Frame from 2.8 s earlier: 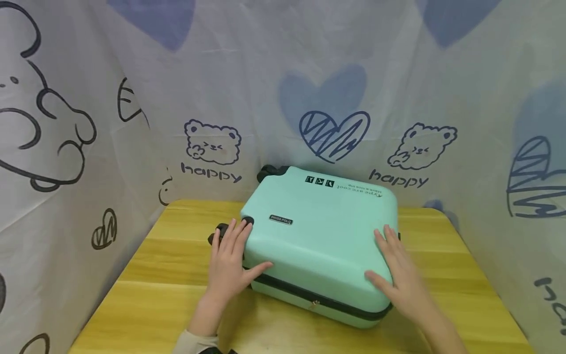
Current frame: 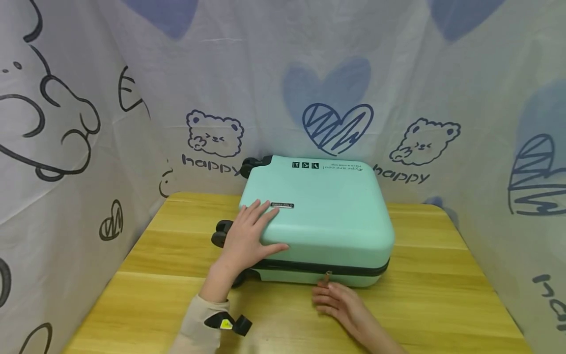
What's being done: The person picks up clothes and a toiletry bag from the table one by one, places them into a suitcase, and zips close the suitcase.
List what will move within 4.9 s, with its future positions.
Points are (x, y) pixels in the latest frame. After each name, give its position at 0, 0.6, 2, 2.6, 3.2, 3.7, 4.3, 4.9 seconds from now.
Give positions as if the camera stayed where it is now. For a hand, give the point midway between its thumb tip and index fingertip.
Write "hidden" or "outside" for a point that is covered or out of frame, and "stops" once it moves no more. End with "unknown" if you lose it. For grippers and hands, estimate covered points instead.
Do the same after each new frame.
metal zipper pull: (327, 277) (329, 276) (329, 275) (328, 274) (329, 276) (329, 275) (328, 275) (301, 273)
right hand: (319, 278) (322, 272) (325, 275) (324, 274) (326, 274) (326, 275) (324, 275) (300, 274)

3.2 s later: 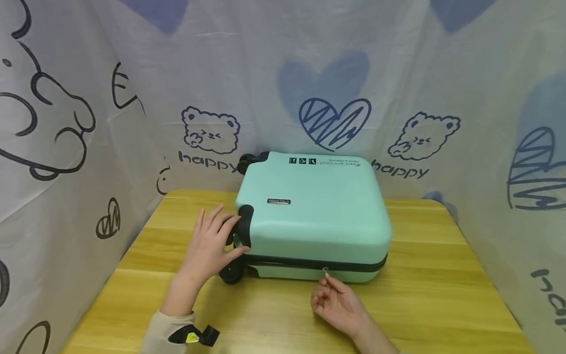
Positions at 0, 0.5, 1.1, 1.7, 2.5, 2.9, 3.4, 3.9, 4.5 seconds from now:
metal zipper pull: (326, 272) (326, 272) (325, 271) (298, 271) (290, 270) (269, 270) stops
left hand: (244, 231) (244, 231) (245, 234) (245, 235) (245, 234) (245, 234) (232, 240) (247, 263) (262, 266)
right hand: (323, 271) (323, 272) (321, 272) (297, 271) (286, 272) (269, 271) (292, 279) (331, 253) (358, 222)

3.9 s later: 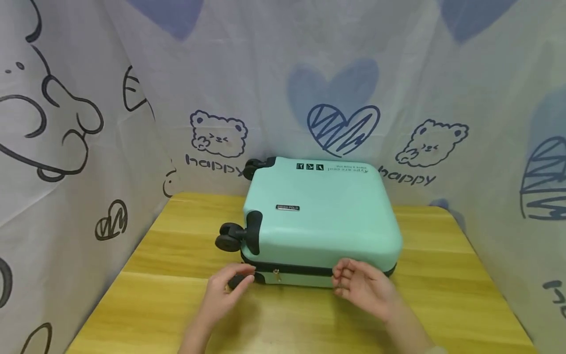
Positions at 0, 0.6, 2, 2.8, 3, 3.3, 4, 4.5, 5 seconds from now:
metal zipper pull: (278, 274) (278, 274) (274, 273) (258, 271) stops
left hand: (254, 268) (268, 272) (271, 270) (256, 269) stops
right hand: (340, 259) (368, 228) (340, 236) (340, 237) (342, 238) (343, 237) (301, 235) (258, 235) (248, 238)

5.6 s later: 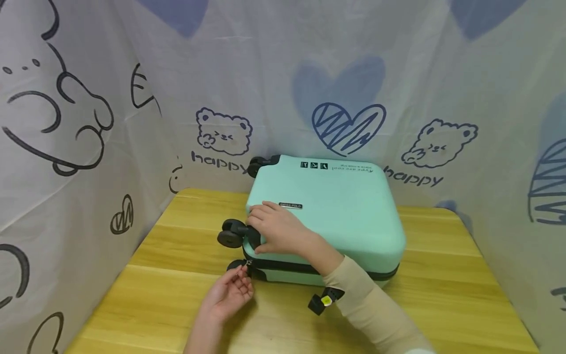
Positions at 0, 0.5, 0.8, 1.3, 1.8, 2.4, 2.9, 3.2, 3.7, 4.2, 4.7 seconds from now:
left hand: (244, 262) (239, 259) (239, 256) (239, 255) (213, 225) (239, 190) (252, 181) (258, 179) (262, 176) (262, 178) (257, 188)
right hand: (251, 236) (251, 236) (252, 236) (261, 233) (319, 227) (326, 229) (326, 229) (324, 228) (325, 228) (326, 231) (337, 232)

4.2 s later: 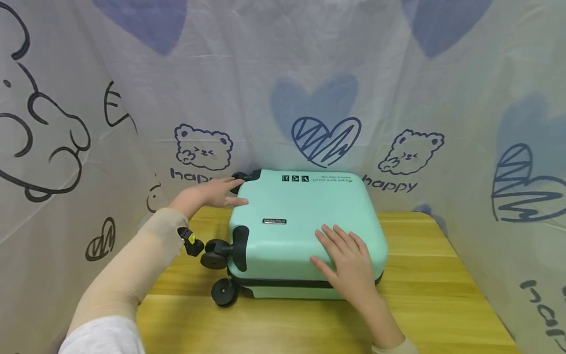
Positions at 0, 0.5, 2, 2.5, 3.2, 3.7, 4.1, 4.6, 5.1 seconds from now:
mint green suitcase: (308, 233) (309, 236) (307, 242) (305, 242) (298, 248) (292, 247) (292, 246) stops
left hand: (245, 191) (240, 201) (249, 197) (244, 205) (236, 230) (228, 248) (229, 245) (231, 248) (240, 244)
right hand: (310, 241) (321, 241) (309, 260) (318, 258) (331, 244) (337, 236) (327, 266) (334, 265) (353, 249)

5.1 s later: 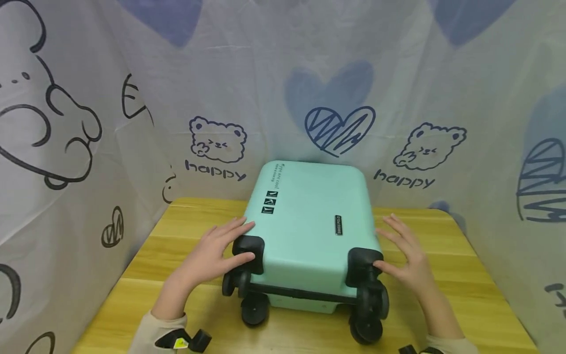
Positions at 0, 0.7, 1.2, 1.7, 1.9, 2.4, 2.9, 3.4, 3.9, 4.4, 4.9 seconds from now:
left hand: (254, 236) (275, 234) (291, 242) unknown
right hand: (369, 244) (380, 234) (385, 264) unknown

